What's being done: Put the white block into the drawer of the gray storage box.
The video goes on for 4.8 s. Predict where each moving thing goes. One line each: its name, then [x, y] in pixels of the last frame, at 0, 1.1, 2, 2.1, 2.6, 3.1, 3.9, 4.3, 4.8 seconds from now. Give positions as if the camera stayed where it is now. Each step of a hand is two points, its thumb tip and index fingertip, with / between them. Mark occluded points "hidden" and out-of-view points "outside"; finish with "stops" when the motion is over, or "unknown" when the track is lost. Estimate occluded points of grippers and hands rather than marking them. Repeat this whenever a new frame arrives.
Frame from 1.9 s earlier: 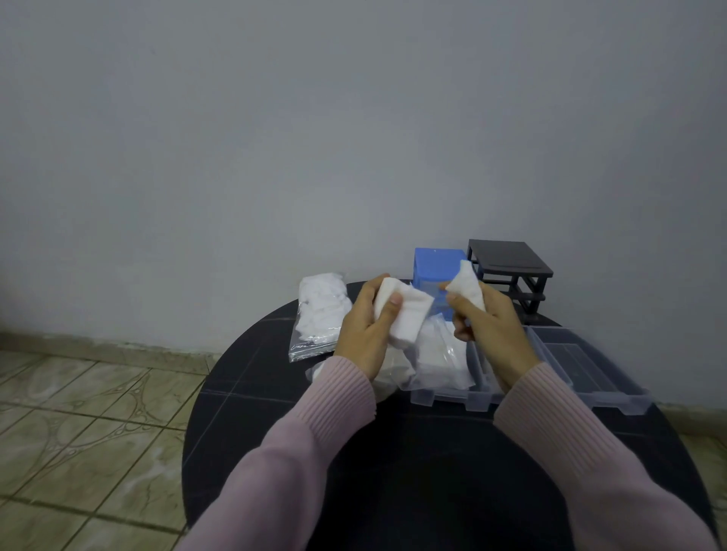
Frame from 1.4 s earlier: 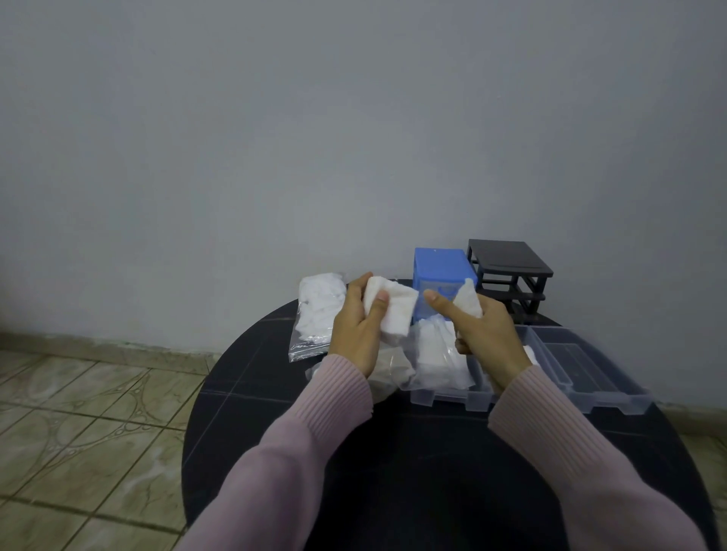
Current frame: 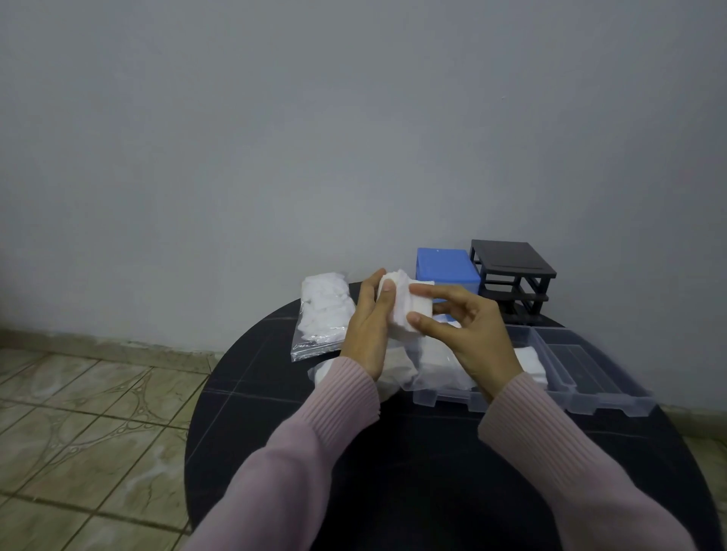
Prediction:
stack of white cotton pads: [404, 302] [433, 300] [530, 295] [543, 295] [523, 325] [518, 328] [513, 331] stops
left hand: [389, 275]/[390, 263] [412, 315]/[417, 289] [451, 313]/[449, 288] [448, 311]/[453, 288] [435, 308]/[445, 287] [429, 306]/[439, 285] [425, 305]/[435, 281] [420, 310]/[431, 291] [390, 357]/[375, 318]
right hand: [407, 315]/[412, 285] [432, 313]/[437, 290] [500, 298]/[514, 272] [519, 293]/[524, 274] [515, 321]/[526, 308] [520, 308]/[523, 304] [484, 337]/[491, 316] [486, 319]/[485, 307] [449, 340]/[439, 340]

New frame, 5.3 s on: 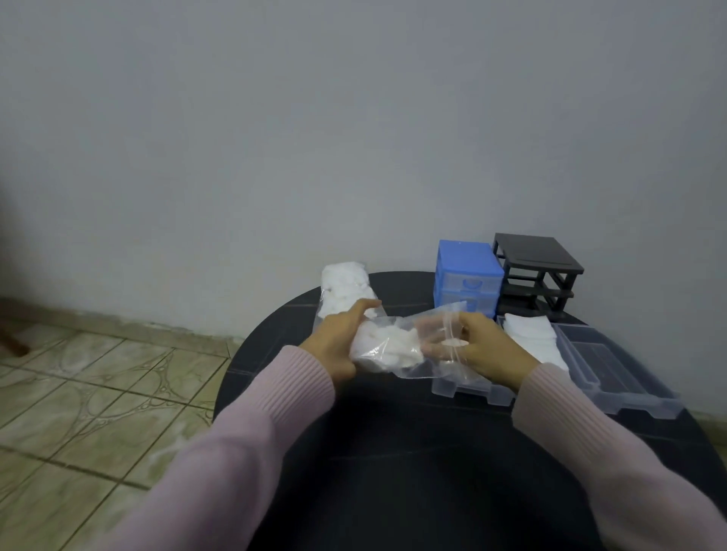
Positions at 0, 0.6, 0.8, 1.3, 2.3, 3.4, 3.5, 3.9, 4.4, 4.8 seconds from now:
open clear plastic bag of cotton pads: [398, 344] [391, 285] [397, 280] [420, 281] [446, 328] [479, 329] [479, 331] [475, 339] [430, 325] [417, 342]
loose bunch of white cotton pads: hidden hidden hidden hidden [455, 327] [524, 337] [520, 343] [512, 364] [561, 314] [500, 303]
left hand: [372, 359]/[383, 303] [347, 292]/[329, 240] [336, 295]/[341, 255] [391, 290]/[366, 236] [399, 311]/[424, 277] [429, 322]/[440, 289] [434, 323]/[443, 291] [431, 320]/[442, 293] [404, 340]/[400, 303] [422, 356]/[405, 304]
right hand: [419, 347]/[416, 328] [415, 334]/[431, 248] [413, 319]/[421, 264] [434, 295]/[432, 274] [435, 344]/[429, 302] [490, 344]/[490, 330] [481, 349]/[483, 341] [475, 370]/[477, 361] [526, 306]/[549, 298] [475, 295]/[480, 284]

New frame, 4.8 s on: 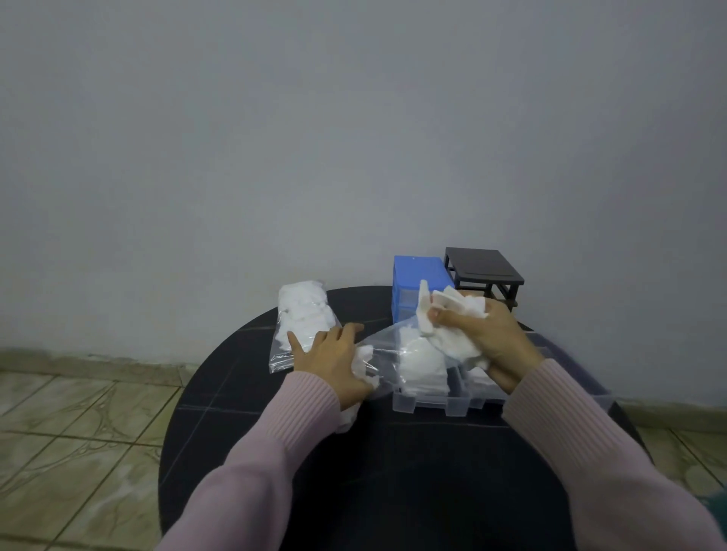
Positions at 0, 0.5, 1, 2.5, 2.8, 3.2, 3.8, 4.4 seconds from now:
open clear plastic bag of cotton pads: [375, 361] [363, 373] [358, 388] stops
loose bunch of white cotton pads: [450, 319] [427, 324] [424, 328] [414, 323] [412, 319] [410, 316] [406, 321] [410, 316]
left hand: [381, 374]/[362, 322] [377, 390]/[380, 334] [398, 323]/[396, 310] [389, 310]/[391, 306] [380, 301]/[383, 300] [377, 297]/[380, 295] [377, 302]/[393, 301] [370, 303]/[375, 297]
right hand: [426, 313]/[431, 301] [403, 320]/[413, 307] [398, 327]/[408, 312] [395, 314]/[396, 309] [401, 315]/[407, 304] [403, 305]/[409, 298] [393, 309]/[403, 320] [406, 300]/[417, 293]

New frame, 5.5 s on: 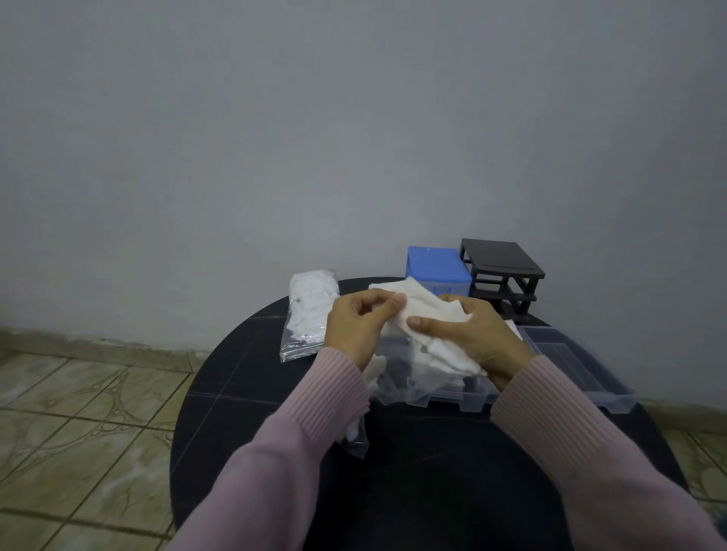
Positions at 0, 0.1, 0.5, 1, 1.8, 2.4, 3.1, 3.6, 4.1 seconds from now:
loose bunch of white cotton pads: [425, 318] [419, 313] [424, 318] [432, 300] [422, 297] [423, 304] [426, 299] [416, 309] [413, 309]
left hand: [402, 294]/[407, 301] [391, 287]/[395, 294] [407, 293]/[411, 303] [420, 306]/[418, 312] [390, 283]/[396, 287] [399, 287]/[410, 290] [386, 305]/[405, 285] [386, 297]/[414, 283] [396, 292]/[407, 283]
right hand: [403, 319]/[415, 313] [409, 318]/[421, 314] [420, 308]/[429, 309] [437, 281]/[449, 288] [435, 282]/[441, 285] [430, 293]/[441, 295] [442, 287]/[451, 283] [420, 300]/[430, 300] [414, 299]/[426, 299]

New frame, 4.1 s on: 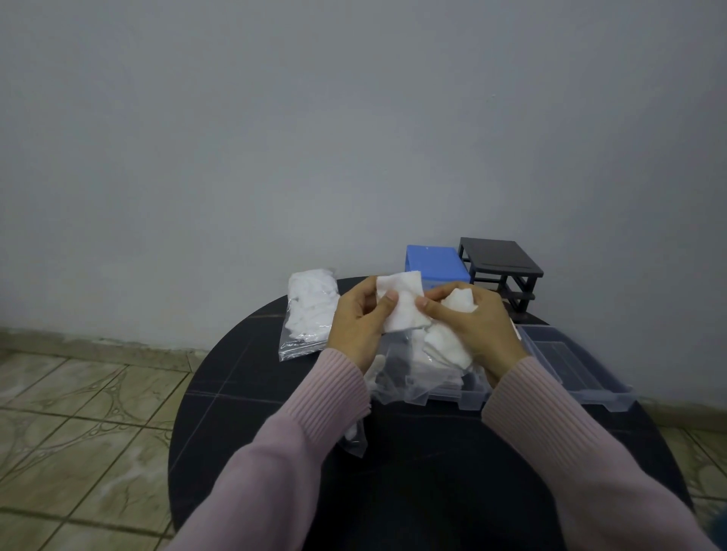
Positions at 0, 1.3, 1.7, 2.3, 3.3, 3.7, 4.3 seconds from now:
loose bunch of white cotton pads: [411, 308] [414, 309] [408, 306] [397, 300] [416, 313] [419, 309] [408, 308]
left hand: [395, 291]/[405, 281] [392, 294]/[396, 305] [387, 293]/[387, 297] [374, 285]/[377, 295] [405, 300]/[404, 317] [400, 314]/[409, 306] [380, 292]/[402, 288]
right hand: [413, 298]/[424, 298] [422, 291]/[432, 292] [424, 292]/[424, 292] [452, 298]/[446, 296] [422, 302]/[424, 302] [427, 299]/[429, 296] [408, 306]/[409, 308]

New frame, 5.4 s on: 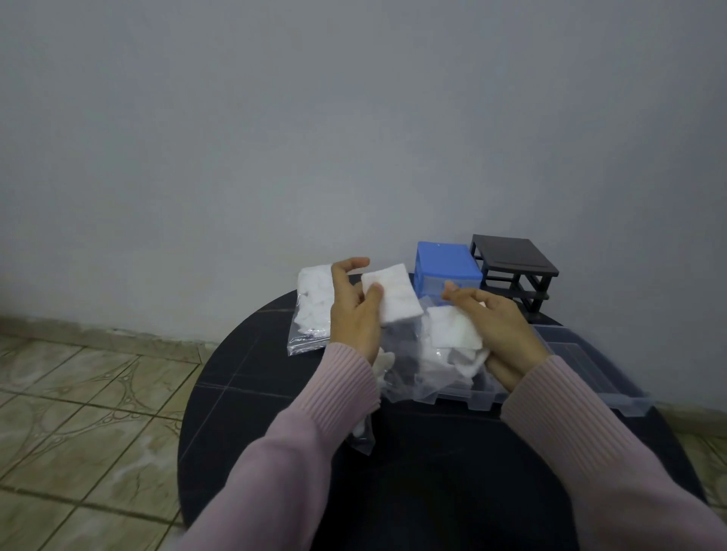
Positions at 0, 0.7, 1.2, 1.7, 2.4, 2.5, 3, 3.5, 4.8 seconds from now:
loose bunch of white cotton pads: [398, 299] [435, 315] [425, 306] [423, 294] [424, 318] [424, 318] [419, 308] [429, 321] [415, 311]
left hand: [373, 286]/[372, 261] [422, 289]/[434, 306] [411, 295]/[422, 296] [400, 283]/[408, 288] [418, 294]/[426, 305] [427, 289]/[430, 306] [409, 311]/[423, 294] [414, 306]/[441, 302] [388, 316]/[421, 320]
right hand: [441, 284]/[439, 299] [436, 284]/[444, 279] [429, 293]/[433, 286] [458, 273]/[455, 269] [433, 303]/[437, 300] [434, 303]/[438, 298] [462, 281]/[455, 284] [433, 297]/[443, 273] [458, 302]/[464, 258]

